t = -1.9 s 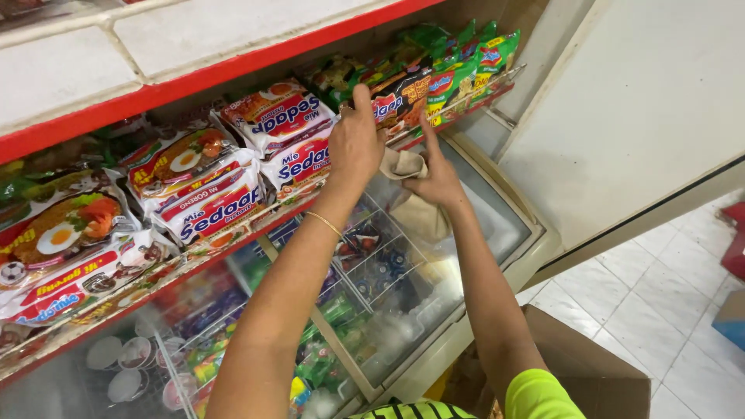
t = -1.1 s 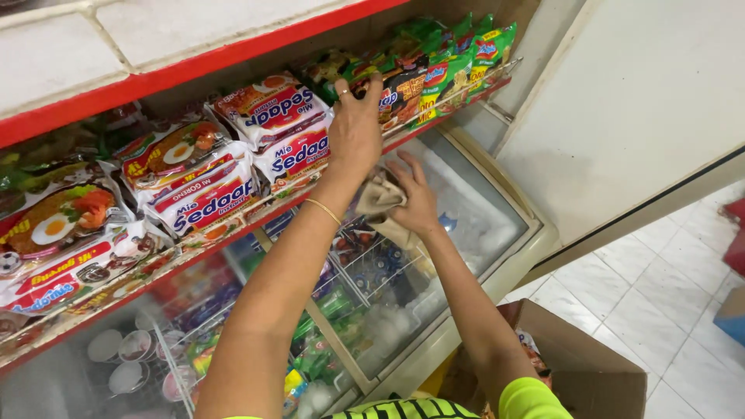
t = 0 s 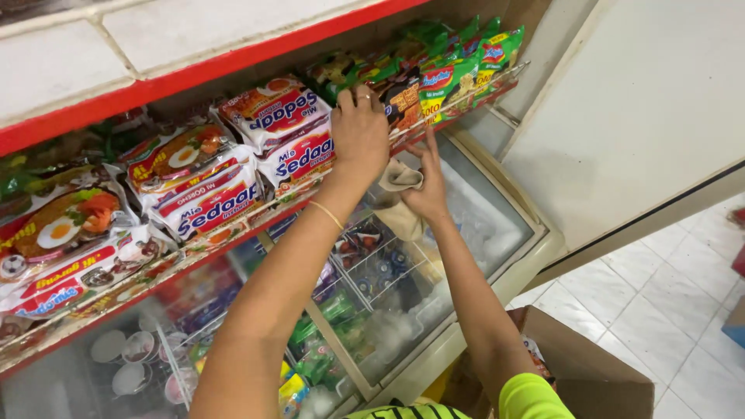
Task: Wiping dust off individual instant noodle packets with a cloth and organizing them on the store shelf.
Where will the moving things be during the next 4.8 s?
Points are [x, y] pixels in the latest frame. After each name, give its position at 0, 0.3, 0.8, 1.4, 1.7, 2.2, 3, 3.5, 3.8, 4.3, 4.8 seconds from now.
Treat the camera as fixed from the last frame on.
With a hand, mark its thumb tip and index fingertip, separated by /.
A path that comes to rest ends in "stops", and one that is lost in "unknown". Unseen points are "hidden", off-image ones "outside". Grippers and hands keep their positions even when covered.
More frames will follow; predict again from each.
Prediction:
beige cloth: [398, 198] [400, 196] [408, 201] [410, 200] [407, 299] [464, 400] outside [573, 413] [565, 411] [573, 404] [581, 394]
orange noodle packet: hidden hidden hidden hidden hidden hidden hidden hidden hidden [514, 375] [528, 384]
left hand: [382, 109]/[373, 90] [392, 145]/[383, 88] [400, 188]/[387, 157] [411, 182]/[382, 144] [409, 311]/[397, 293] [435, 375]/[431, 369] [510, 329]/[519, 340] [494, 336]/[488, 337] [513, 342]/[500, 342] [519, 361]/[519, 359] [534, 377]/[535, 376]
right hand: [394, 180]/[404, 145] [391, 178]/[403, 140] [397, 184]/[405, 130] [389, 176]/[410, 123] [400, 295]/[406, 266] [464, 386]/[475, 372] [593, 410]/[572, 411] [583, 397]/[566, 403] [574, 391]/[558, 396] [591, 390]/[567, 389] [608, 393]/[582, 381]

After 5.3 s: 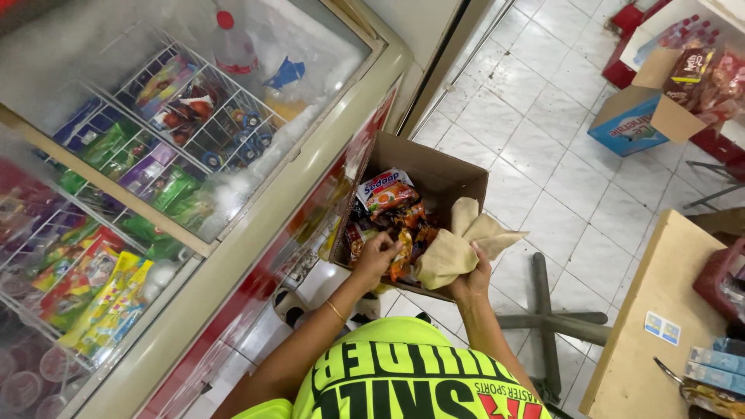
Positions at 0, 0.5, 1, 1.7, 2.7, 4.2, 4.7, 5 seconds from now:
beige cloth: [459, 244] [416, 257] [433, 261] [401, 298] [418, 275] [368, 308] [363, 275] [297, 273]
orange noodle packet: [403, 251] [400, 265] [393, 250] [413, 266] [369, 234] [322, 276] [274, 271] [251, 263]
left hand: [403, 243]/[393, 251] [399, 249]/[390, 251] [370, 250]/[359, 258] [393, 275]/[366, 242] [379, 252]/[361, 235] [322, 293]/[299, 263] [255, 259]/[262, 253] [236, 257]/[242, 247]
right hand: [476, 246]/[461, 237] [416, 258]/[416, 237] [425, 256]/[428, 245] [437, 244]/[419, 238] [398, 272]/[410, 254] [358, 273]/[348, 269] [352, 278]/[353, 244] [277, 270]/[282, 248]

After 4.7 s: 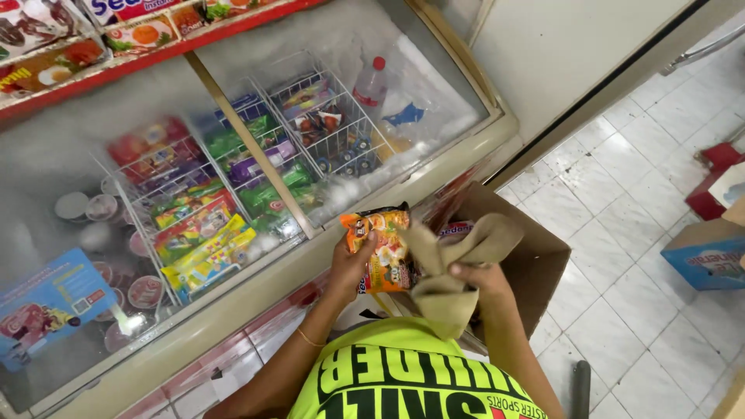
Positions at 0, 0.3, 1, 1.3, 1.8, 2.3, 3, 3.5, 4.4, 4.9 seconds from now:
beige cloth: [454, 274] [405, 252] [382, 192] [309, 223] [244, 259] [215, 245] [231, 198] [230, 192] [196, 242] [217, 223]
orange noodle packet: [380, 249] [364, 236] [305, 233] [241, 219] [124, 230] [134, 219] [189, 223] [190, 237] [198, 189] [199, 198]
left hand: [371, 232]/[371, 233] [355, 228]/[360, 222] [291, 222]/[289, 215] [224, 208]/[218, 207] [108, 227]/[91, 244] [93, 224]/[95, 227] [189, 217]/[176, 208] [196, 234]/[182, 237] [167, 206]/[196, 208] [203, 217]/[202, 218]
right hand: [445, 273]/[450, 247] [390, 245]/[397, 229] [373, 183]/[384, 173] [301, 204]/[298, 207] [229, 257]/[238, 238] [215, 248]/[204, 227] [221, 190]/[217, 172] [226, 194]/[219, 173] [189, 251]/[178, 223] [211, 210]/[204, 201]

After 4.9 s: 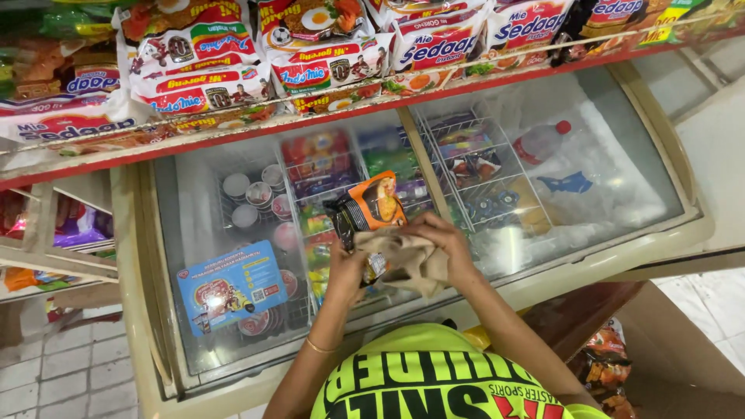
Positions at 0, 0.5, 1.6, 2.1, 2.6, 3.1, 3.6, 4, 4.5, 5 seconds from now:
beige cloth: [405, 258] [411, 258] [404, 279] [401, 276] [400, 276] [394, 277] [247, 252] [70, 230] [70, 234] [64, 213]
orange noodle packet: [368, 216] [371, 249] outside outside outside outside outside outside outside outside
left hand: [368, 235]/[363, 234] [381, 275]/[365, 241] outside [7, 156]/outside outside outside outside outside outside outside
right hand: [405, 246]/[397, 234] [413, 243]/[407, 233] [412, 273]/[399, 250] [408, 274]/[395, 252] [408, 275]/[394, 249] [402, 277]/[387, 254] [260, 245]/[206, 231] [86, 218]/outside [82, 231]/[8, 166] [48, 221]/[0, 159]

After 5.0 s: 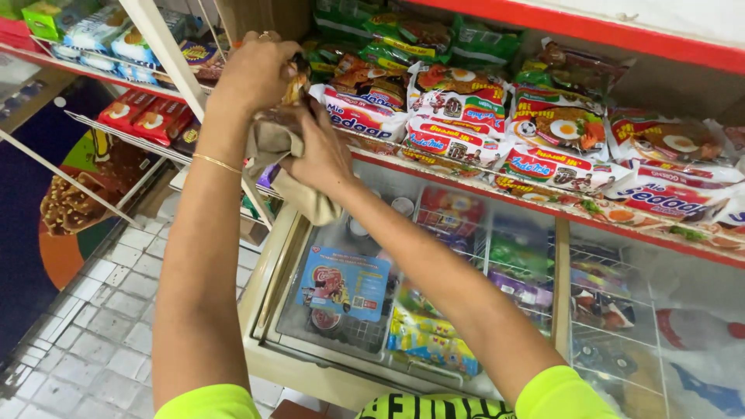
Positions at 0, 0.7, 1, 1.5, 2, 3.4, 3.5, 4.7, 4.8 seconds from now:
beige cloth: [291, 163] [335, 246] [421, 314] [523, 374] outside outside outside outside outside
left hand: [284, 68]/[296, 51] [284, 77]/[283, 49] [281, 55]/[274, 42] [520, 382]/[494, 382] outside outside outside outside outside
right hand: [279, 164]/[283, 111] [341, 238]/[313, 211] [428, 313]/[415, 282] [524, 367]/[518, 360] outside outside outside outside outside

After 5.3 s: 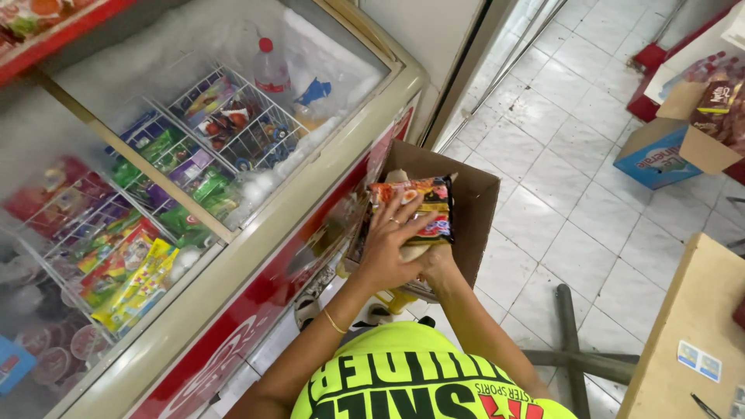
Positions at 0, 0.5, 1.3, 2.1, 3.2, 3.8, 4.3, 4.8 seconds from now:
beige cloth: [407, 247] [410, 230] [300, 257] [402, 256] [358, 257] [396, 195] [389, 231] [358, 255]
black Mie Sedaap noodle packet: [413, 209] [375, 234] [323, 205] [330, 237] [327, 263] [348, 253] [350, 248] [339, 237]
left hand: [441, 254]/[431, 206] [356, 236]/[345, 220] [283, 226]/[293, 223] [288, 273]/[304, 239] [342, 290]/[333, 252] [357, 263]/[352, 252] [343, 242]/[359, 243] [332, 243]/[343, 242]
right hand: [415, 208]/[415, 202] [404, 218]/[413, 204] [315, 272]/[296, 233] [406, 248]/[392, 241] [359, 256]/[346, 240] [387, 189]/[400, 166] [397, 237]/[388, 213] [368, 264]/[362, 234]

